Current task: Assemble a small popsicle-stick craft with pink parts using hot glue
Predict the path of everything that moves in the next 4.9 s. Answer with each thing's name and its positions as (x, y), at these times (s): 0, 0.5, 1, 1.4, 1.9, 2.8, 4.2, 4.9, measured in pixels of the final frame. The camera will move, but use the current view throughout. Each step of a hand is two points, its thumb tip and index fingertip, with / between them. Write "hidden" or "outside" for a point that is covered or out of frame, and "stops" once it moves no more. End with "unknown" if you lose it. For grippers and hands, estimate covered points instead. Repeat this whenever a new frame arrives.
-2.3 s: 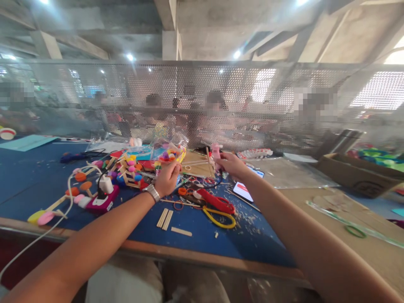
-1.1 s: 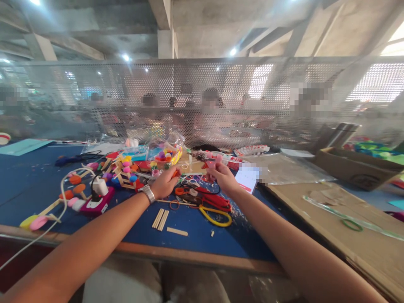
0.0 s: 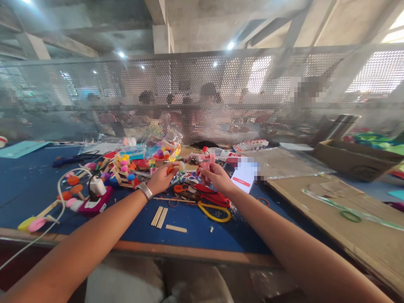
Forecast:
pink hot glue gun: (206, 163) (204, 164) (203, 164) (208, 159) (212, 154) (220, 151) (208, 160) (212, 153)
orange bottle cap: (172, 168) (173, 171) (173, 172) (170, 168) (163, 164) hidden (173, 176) (173, 176)
left hand: (179, 168)/(180, 166) (181, 169)/(182, 172) (183, 171)/(176, 180) (181, 166)/(176, 173) (172, 158)/(171, 167) (181, 171)/(190, 159) (182, 174)/(180, 179) (186, 181)/(173, 181)
right hand: (196, 168)/(199, 174) (196, 169)/(198, 176) (196, 171)/(197, 178) (200, 166)/(205, 175) (204, 162)/(207, 166) (211, 154)/(214, 158) (199, 163)/(203, 167) (204, 158)/(208, 164)

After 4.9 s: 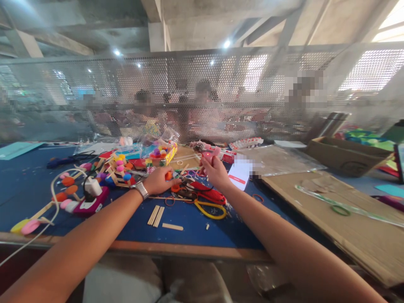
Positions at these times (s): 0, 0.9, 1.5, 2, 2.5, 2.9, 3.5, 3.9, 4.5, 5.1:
pink hot glue gun: (208, 151) (225, 141) (210, 153) (205, 155) (207, 157) (204, 156) (204, 162) stops
orange bottle cap: (169, 175) (172, 182) (172, 182) (172, 182) (172, 182) (173, 182) (170, 170) (162, 165) (163, 163) (168, 164)
left hand: (182, 180)/(169, 180) (182, 191)/(174, 185) (182, 192)/(174, 185) (181, 192)/(172, 185) (182, 193)/(172, 186) (181, 193)/(174, 185) (175, 173)/(172, 174) (167, 166)/(166, 162) (164, 160)/(169, 164) (171, 166)/(173, 168)
right hand: (200, 156)/(203, 162) (215, 149)/(214, 151) (202, 157)/(200, 150) (198, 159)/(195, 151) (197, 160)/(195, 153) (197, 161)/(193, 158) (194, 171)/(199, 177) (197, 171)/(202, 176) (196, 173)/(201, 178) (196, 174)/(199, 177)

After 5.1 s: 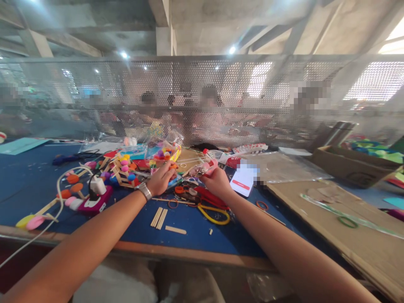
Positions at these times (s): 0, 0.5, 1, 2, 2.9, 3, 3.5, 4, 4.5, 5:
orange bottle cap: (172, 166) (174, 168) (182, 177) (183, 177) stops
left hand: (175, 168)/(177, 170) (179, 173)/(181, 168) (184, 182)/(183, 173) stops

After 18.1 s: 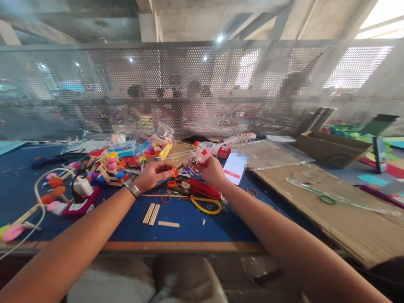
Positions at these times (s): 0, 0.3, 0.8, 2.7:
pink hot glue gun: (201, 155) (201, 155) (201, 155) (186, 182)
orange bottle cap: (174, 172) (174, 172) (174, 171) (165, 157)
left hand: (174, 173)/(175, 169) (174, 173)/(175, 168) (173, 173)/(175, 167) (165, 157)/(164, 157)
right hand: (200, 166)/(198, 168) (201, 166)/(199, 168) (201, 165)/(200, 169) (180, 189)/(176, 183)

